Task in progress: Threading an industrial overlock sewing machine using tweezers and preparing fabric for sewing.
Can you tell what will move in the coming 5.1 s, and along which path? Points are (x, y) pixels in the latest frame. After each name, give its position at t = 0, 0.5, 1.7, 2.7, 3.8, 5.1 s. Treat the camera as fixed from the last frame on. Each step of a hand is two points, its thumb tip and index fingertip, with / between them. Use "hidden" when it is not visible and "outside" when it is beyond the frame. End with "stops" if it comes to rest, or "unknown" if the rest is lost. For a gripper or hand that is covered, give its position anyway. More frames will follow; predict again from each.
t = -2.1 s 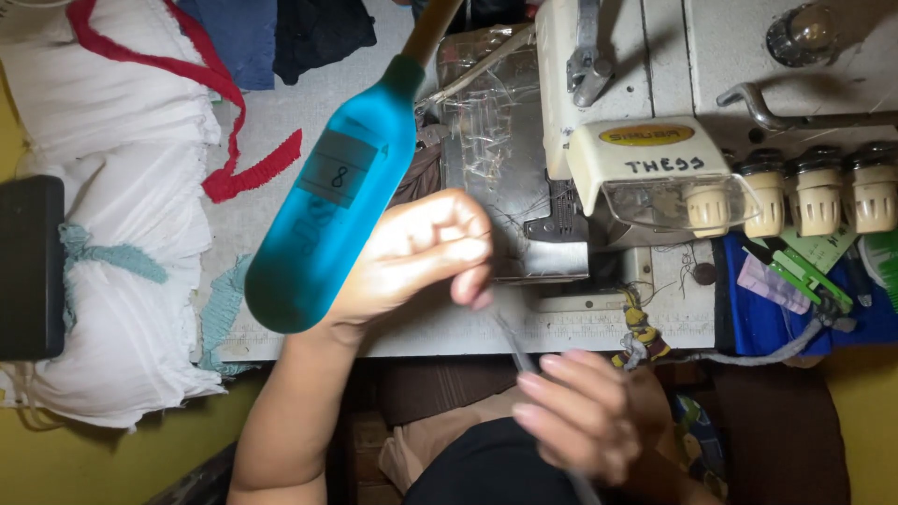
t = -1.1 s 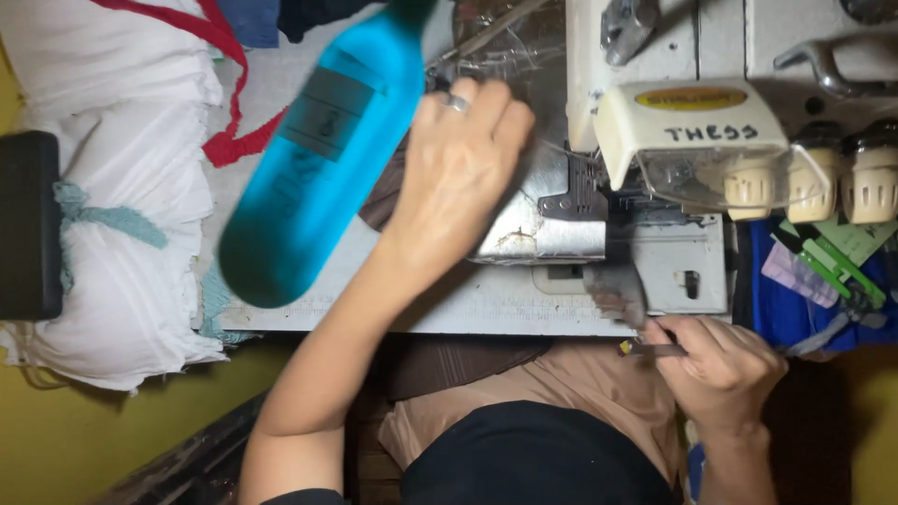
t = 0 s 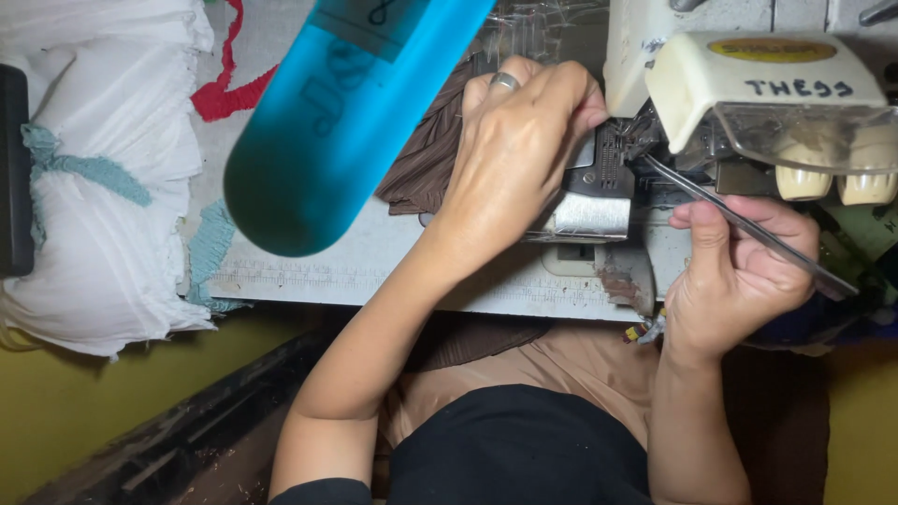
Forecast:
metal tweezers: (747, 224) (742, 214) (742, 217) (730, 207) (668, 253) (708, 258)
left hand: (592, 108)/(580, 122) (603, 106)/(591, 119) (614, 167)/(588, 111) (599, 100)/(586, 114) (592, 115)/(590, 121) (585, 101)/(561, 121)
right hand: (713, 194)/(746, 209) (693, 185)/(752, 212) (710, 197)/(742, 213) (686, 185)/(720, 198) (660, 223)/(660, 245) (708, 226)/(706, 251)

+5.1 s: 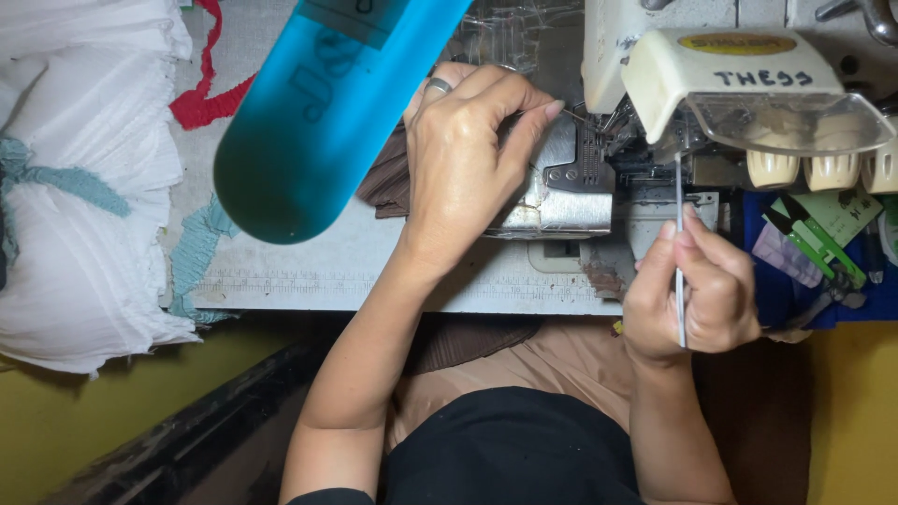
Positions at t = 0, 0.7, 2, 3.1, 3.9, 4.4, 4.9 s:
metal tweezers: (679, 250) (732, 319) (726, 286) (740, 302) (749, 332) (739, 287) (736, 277)
brown sewing thread: (575, 115) (574, 114) (548, 97) (548, 97) (548, 97) (548, 97) (645, 282)
left hand: (555, 102)/(534, 122) (556, 98)/(540, 112) (676, 244)/(667, 219) (604, 256)/(651, 211) (637, 259)/(675, 215) (647, 346)/(679, 307) (651, 351)/(687, 322)
right hand: (678, 219)/(677, 243) (714, 279)/(726, 304) (715, 251)/(724, 276) (724, 273)/(734, 292) (729, 297)/(746, 320) (715, 279)/(683, 268) (653, 290)/(647, 280)

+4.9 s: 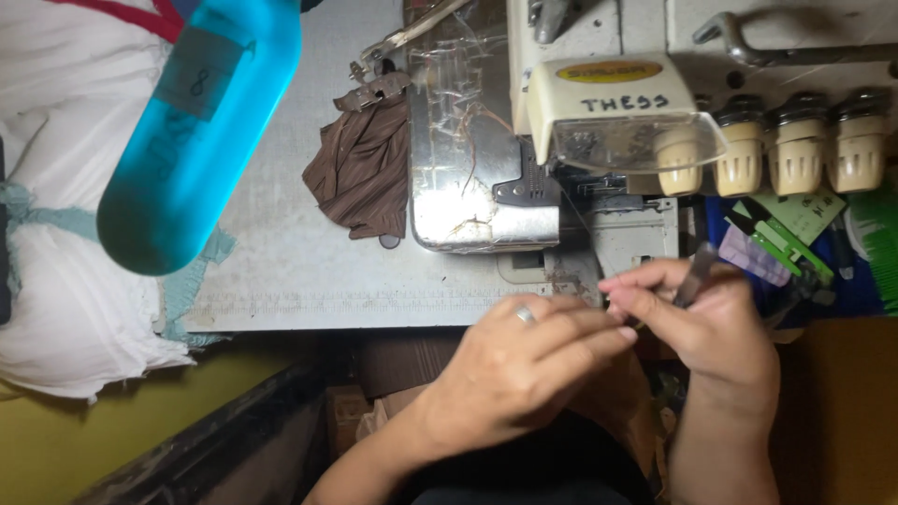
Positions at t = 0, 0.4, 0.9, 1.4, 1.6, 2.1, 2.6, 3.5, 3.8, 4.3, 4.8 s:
metal tweezers: (693, 279) (786, 328) (730, 264) (678, 260) (679, 261) (658, 269) (749, 301) (680, 299) stops
brown sewing thread: (600, 288) (650, 301) (637, 259) (612, 254) (606, 257) (597, 262) (580, 243) (570, 231) stops
left hand: (597, 353)/(630, 324) (607, 311)/(602, 315) (585, 262)/(619, 256) (568, 269)/(609, 231) (565, 272)/(610, 225) (568, 261)/(597, 232) (564, 252)/(560, 266) (558, 245)/(556, 262) stops
right hand: (617, 295)/(610, 285) (685, 315)/(681, 313) (664, 242)/(631, 249) (631, 238)/(604, 273) (627, 244)/(611, 295) (606, 269)/(606, 281) (848, 296)/(695, 250) (655, 285)/(675, 268) (645, 284)/(664, 269) (644, 282)/(664, 270) (638, 277)/(658, 269)

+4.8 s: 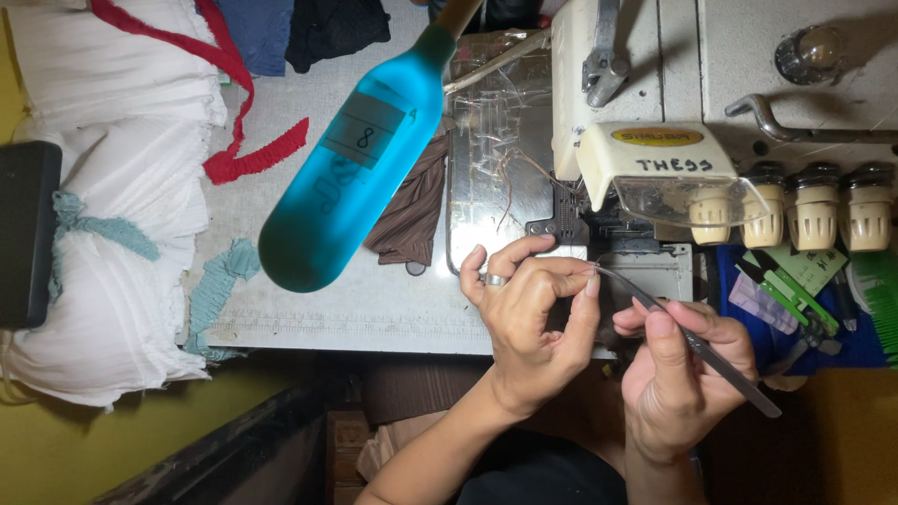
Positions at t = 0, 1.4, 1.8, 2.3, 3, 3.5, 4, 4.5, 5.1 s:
metal tweezers: (693, 338) (705, 263) (708, 262) (709, 269) (716, 282) (724, 358) (840, 281) hidden hidden
brown sewing thread: (595, 265) (629, 225) (633, 223) (637, 223) (646, 231) (612, 298) (595, 326) (597, 311) (602, 344)
left hand: (587, 281)/(584, 295) (570, 278)/(567, 246) (563, 285)/(554, 251) (505, 276)/(480, 243) (529, 293)/(531, 266) (617, 307)/(627, 298) (584, 337)/(590, 331) (581, 317)/(599, 318) (596, 343)/(603, 354)
right hand: (658, 318)/(676, 312) (664, 241)/(697, 227) (666, 237)/(703, 218) (665, 240)/(694, 229) (680, 251)/(708, 260) (694, 356)/(719, 350) outside/(851, 287) (834, 253)/(830, 243) (807, 242)/(836, 219)

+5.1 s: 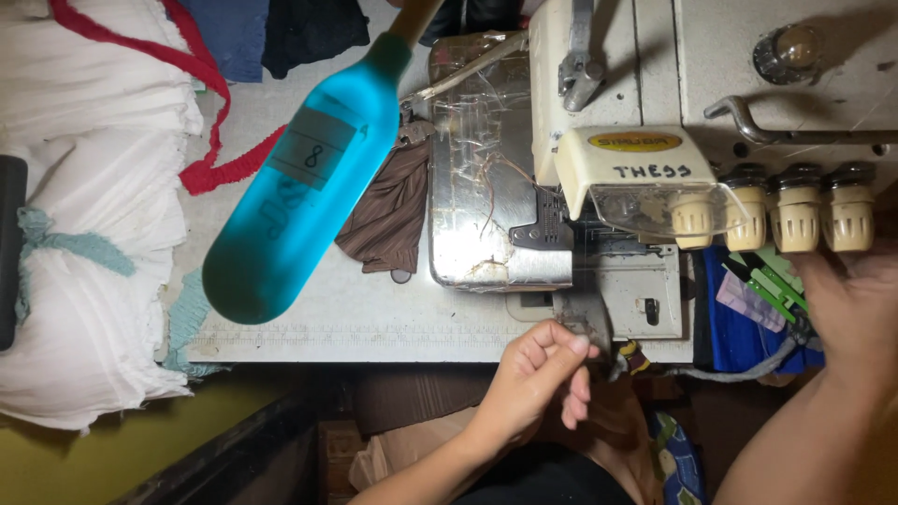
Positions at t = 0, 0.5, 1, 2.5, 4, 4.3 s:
green thread snips: (772, 285) (772, 287) (660, 347) (819, 300) stops
metal presser foot arm: (463, 72) (463, 72) (463, 72) (463, 72) (463, 72) (478, 57)
brown sewing thread: (591, 344) (626, 409) (618, 412) hidden hidden hidden
left hand: (584, 343)/(592, 354) (627, 421)/(615, 435) (621, 426)/(609, 439) (492, 327)/(504, 306) (520, 158)/(495, 94) (528, 134)/(486, 69)
right hand: (789, 235)/(817, 212) (767, 301)/(783, 272) (620, 349)/(649, 320) (619, 364)/(666, 304) (632, 348)/(678, 286) (580, 342)/(698, 282)

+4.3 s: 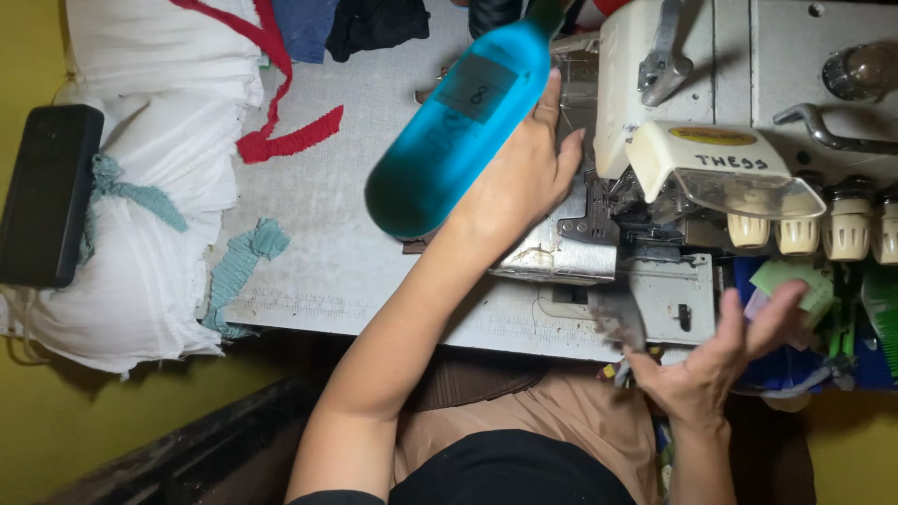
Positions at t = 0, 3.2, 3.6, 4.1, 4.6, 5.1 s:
brown ribbed fabric piece: (418, 244) (428, 204) (397, 160) (463, 337) (477, 365) (454, 355)
hinged metal looper cover: (658, 302) (671, 245) stops
metal presser foot arm: (564, 48) hidden hidden (585, 195) stops
left hand: (581, 132)/(550, 66) (449, 155)/(440, 113) (466, 173)/(415, 216) (450, 318)/(461, 294) (451, 324)/(466, 322) (413, 262)/(418, 268)
right hand: (608, 337)/(733, 286) (869, 404)/(786, 392) (554, 359)/(505, 301) (493, 322)/(483, 312) (486, 352)/(505, 326) (482, 366)/(491, 347)

